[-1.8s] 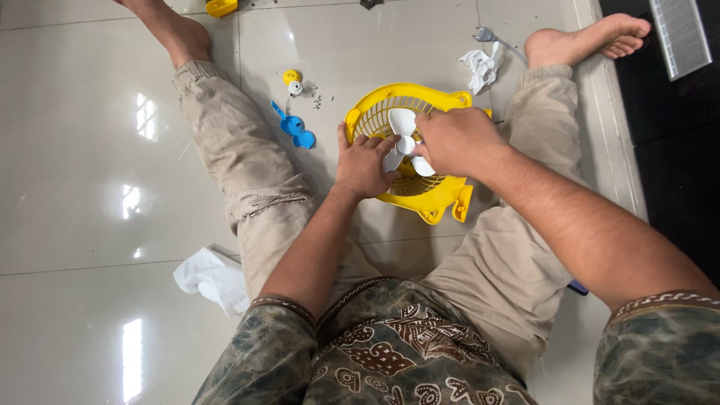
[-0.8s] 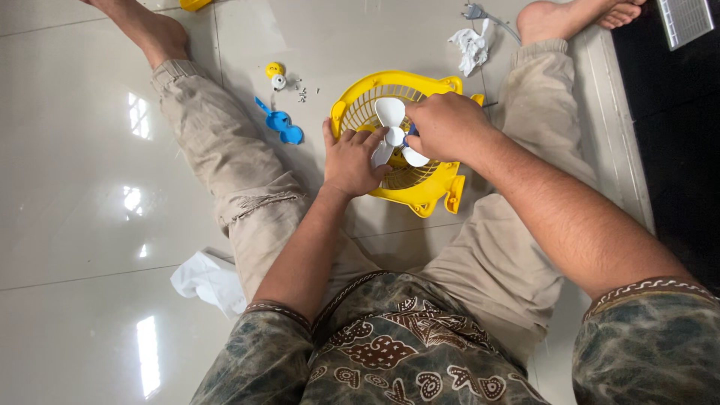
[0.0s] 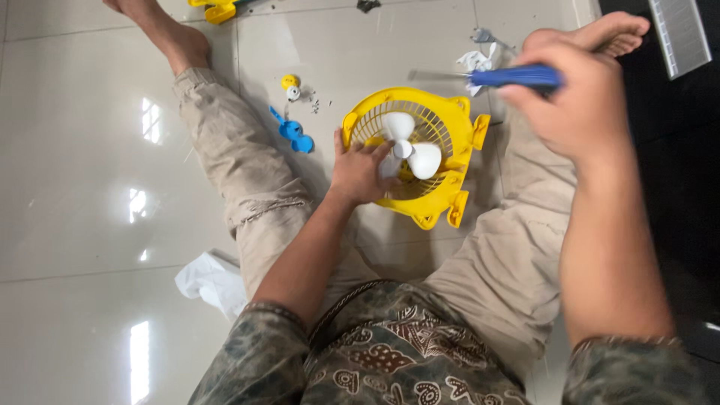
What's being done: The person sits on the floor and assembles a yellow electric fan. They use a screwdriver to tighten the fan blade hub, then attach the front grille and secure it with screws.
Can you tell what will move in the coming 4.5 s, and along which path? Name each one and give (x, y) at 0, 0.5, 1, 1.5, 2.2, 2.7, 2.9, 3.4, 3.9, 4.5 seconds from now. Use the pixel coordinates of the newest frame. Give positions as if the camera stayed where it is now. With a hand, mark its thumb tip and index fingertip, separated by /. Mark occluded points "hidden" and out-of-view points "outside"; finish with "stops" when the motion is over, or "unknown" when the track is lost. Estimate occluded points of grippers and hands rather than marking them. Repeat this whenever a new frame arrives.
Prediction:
yellow fan body with white blades: (409, 153) (406, 147) (396, 162) (396, 157) (401, 143) stops
blue-handled screwdriver: (501, 78) (526, 102) (530, 109) (494, 120) (497, 129) (503, 123) (510, 118) (484, 141) stops
left hand: (392, 180)/(389, 143) (355, 150)/(335, 130) (364, 125)/(344, 96) (342, 154)/(345, 155) (371, 145)/(350, 115) (425, 157)/(422, 107) (452, 199)/(454, 184) (436, 196)/(457, 179) (341, 155)/(334, 137) (408, 163)/(374, 123)
right hand: (509, 94)/(527, 74) (509, 152)/(515, 138) (514, 150)/(507, 148) (490, 153)/(485, 154) (497, 158)/(494, 158) (491, 153)/(488, 155) (493, 152)/(490, 152) (471, 163)/(481, 166) (470, 128)/(485, 119) (452, 130)/(433, 121)

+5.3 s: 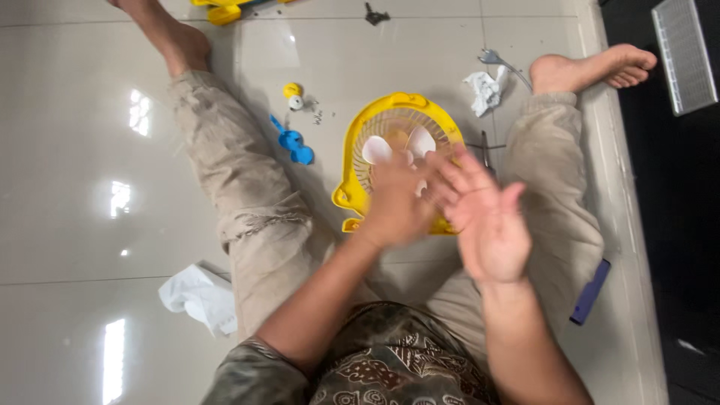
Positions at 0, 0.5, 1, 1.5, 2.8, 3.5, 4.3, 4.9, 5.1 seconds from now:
yellow fan body with white blades: (401, 161) (401, 161) (406, 153) (403, 155) (407, 162) (430, 171) stops
yellow spoked front frame: (232, 8) (232, 8) (232, 8) (232, 8) (232, 8) (232, 8) (232, 8) outside outside
left hand: (450, 189)/(440, 139) (366, 179)/(358, 130) (334, 148)/(342, 146) (337, 151)/(343, 147) (340, 156)/(341, 150) (265, 60)/(273, 62) outside outside outside
right hand: (515, 189)/(453, 154) (464, 153)/(487, 120) (421, 194)/(412, 192) (441, 184)/(438, 178) (401, 196)/(415, 157) (420, 195)/(437, 156) (412, 187)/(420, 145) (411, 81)/(414, 42) (421, 43)/(424, 9)

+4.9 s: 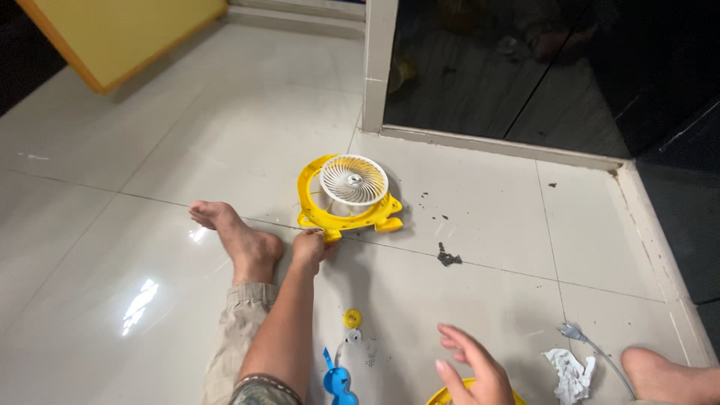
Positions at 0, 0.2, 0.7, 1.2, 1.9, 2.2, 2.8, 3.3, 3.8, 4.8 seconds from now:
yellow spoked front frame: (343, 199) (362, 215) outside outside outside outside (421, 340) (492, 382) outside outside
round white grille: (353, 180) (376, 195) outside outside outside outside (512, 325) (533, 379) stops
left hand: (321, 232)/(325, 230) (331, 255)/(335, 253) outside outside outside outside (314, 388)/(317, 376) (368, 394)/(370, 379) outside outside
right hand: (442, 365)/(445, 329) (449, 340)/(452, 311) outside outside outside outside (538, 348)/(538, 342) (558, 399)/(569, 375) outside (578, 390)/(576, 379)

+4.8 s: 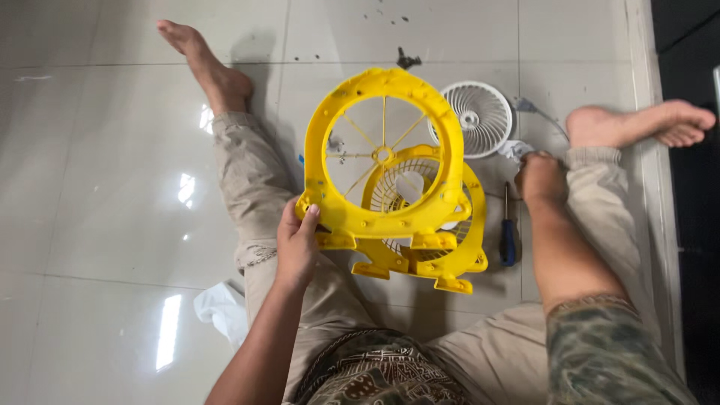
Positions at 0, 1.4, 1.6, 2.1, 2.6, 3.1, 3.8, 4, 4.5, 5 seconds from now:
yellow spoked front frame: (384, 158) (425, 166) (429, 165) (435, 174) (440, 173) (438, 180) (445, 201) (444, 200) (443, 199) (443, 189)
small crumpled white tissue: (515, 151) (462, 170) (452, 168) (485, 184) (480, 164) (467, 171) (471, 168) (468, 160) (435, 184) (412, 208)
left hand: (314, 208)/(317, 197) (353, 218)/(351, 211) (358, 221)/(356, 214) (357, 217)/(355, 212) (362, 217)/(359, 210) (368, 220)/(367, 211) (375, 223)/(373, 215) (376, 224)/(373, 214) (375, 220)/(370, 213) (370, 217)/(366, 213)
right hand: (526, 166)/(527, 159) (467, 185)/(466, 169) (445, 176)/(447, 165) (486, 187)/(482, 181) (475, 175)/(478, 172) (481, 178)/(465, 173) (485, 175)/(471, 174) (474, 161)/(472, 155) (444, 189)/(440, 185) (429, 215)/(417, 214)

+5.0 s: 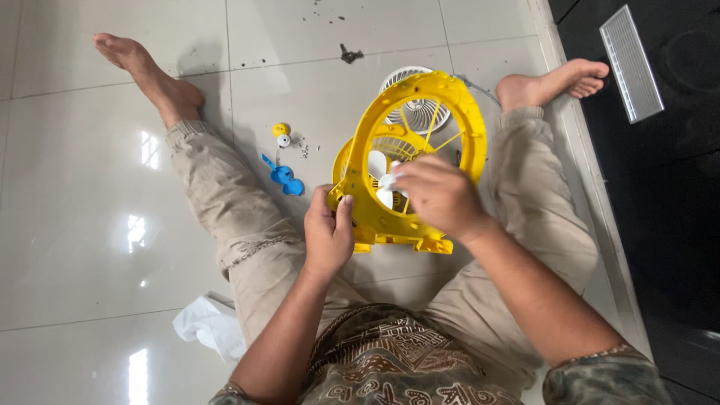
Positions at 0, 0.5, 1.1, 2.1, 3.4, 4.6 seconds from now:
yellow spoked front frame: (416, 158) (423, 158) (405, 127) (410, 147) (416, 124) (343, 130)
small crumpled white tissue: (390, 178) (444, 164) (405, 149) (418, 130) (363, 200) (493, 130)
left hand: (348, 196)/(344, 193) (347, 201)/(346, 198) (339, 183)/(336, 179) (343, 191)/(341, 188) (347, 199)/(345, 194) (292, 198)/(291, 195)
right hand: (407, 184)/(395, 185) (444, 167)/(444, 163) (405, 158)/(404, 150) (427, 136)/(422, 128) (373, 209)/(372, 210) (498, 134)/(497, 128)

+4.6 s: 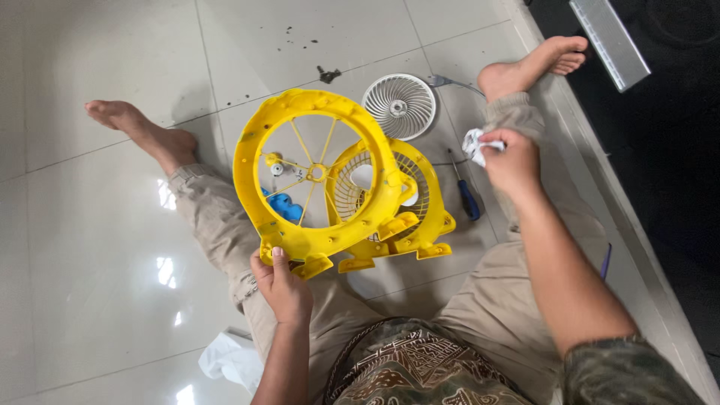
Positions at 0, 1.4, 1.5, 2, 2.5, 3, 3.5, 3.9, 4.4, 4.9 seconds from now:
yellow fan body with white blades: (386, 202) (386, 202) (382, 205) (375, 151) (363, 104) stops
yellow spoked front frame: (317, 177) (137, 253) (125, 265) (172, 244) (376, 261) (383, 224) (389, 222) (392, 220) (383, 228) (386, 236)
small crumpled white tissue: (478, 144) (464, 75) stops
small metal pin: (267, 181) (267, 181) (267, 181) (267, 181) (267, 181) (267, 181) (267, 181) (267, 181) (264, 169) (307, 183)
left hand: (278, 250)/(278, 245) (121, 316)/(137, 293) (118, 329)/(131, 306) (147, 306)/(163, 286) (322, 266)/(332, 268) (342, 231)/(349, 232) (328, 233)/(312, 220) (277, 187)/(269, 182) (271, 187)/(273, 187) (363, 226)/(365, 225)
right hand: (484, 147)/(482, 140) (446, 224)/(453, 219) (441, 227)/(445, 227) (434, 165)/(432, 162) (450, 146)/(454, 148) (444, 175)/(452, 167) (439, 182)/(445, 173) (432, 193)/(437, 184) (422, 198)/(419, 188) (389, 238)/(386, 226)

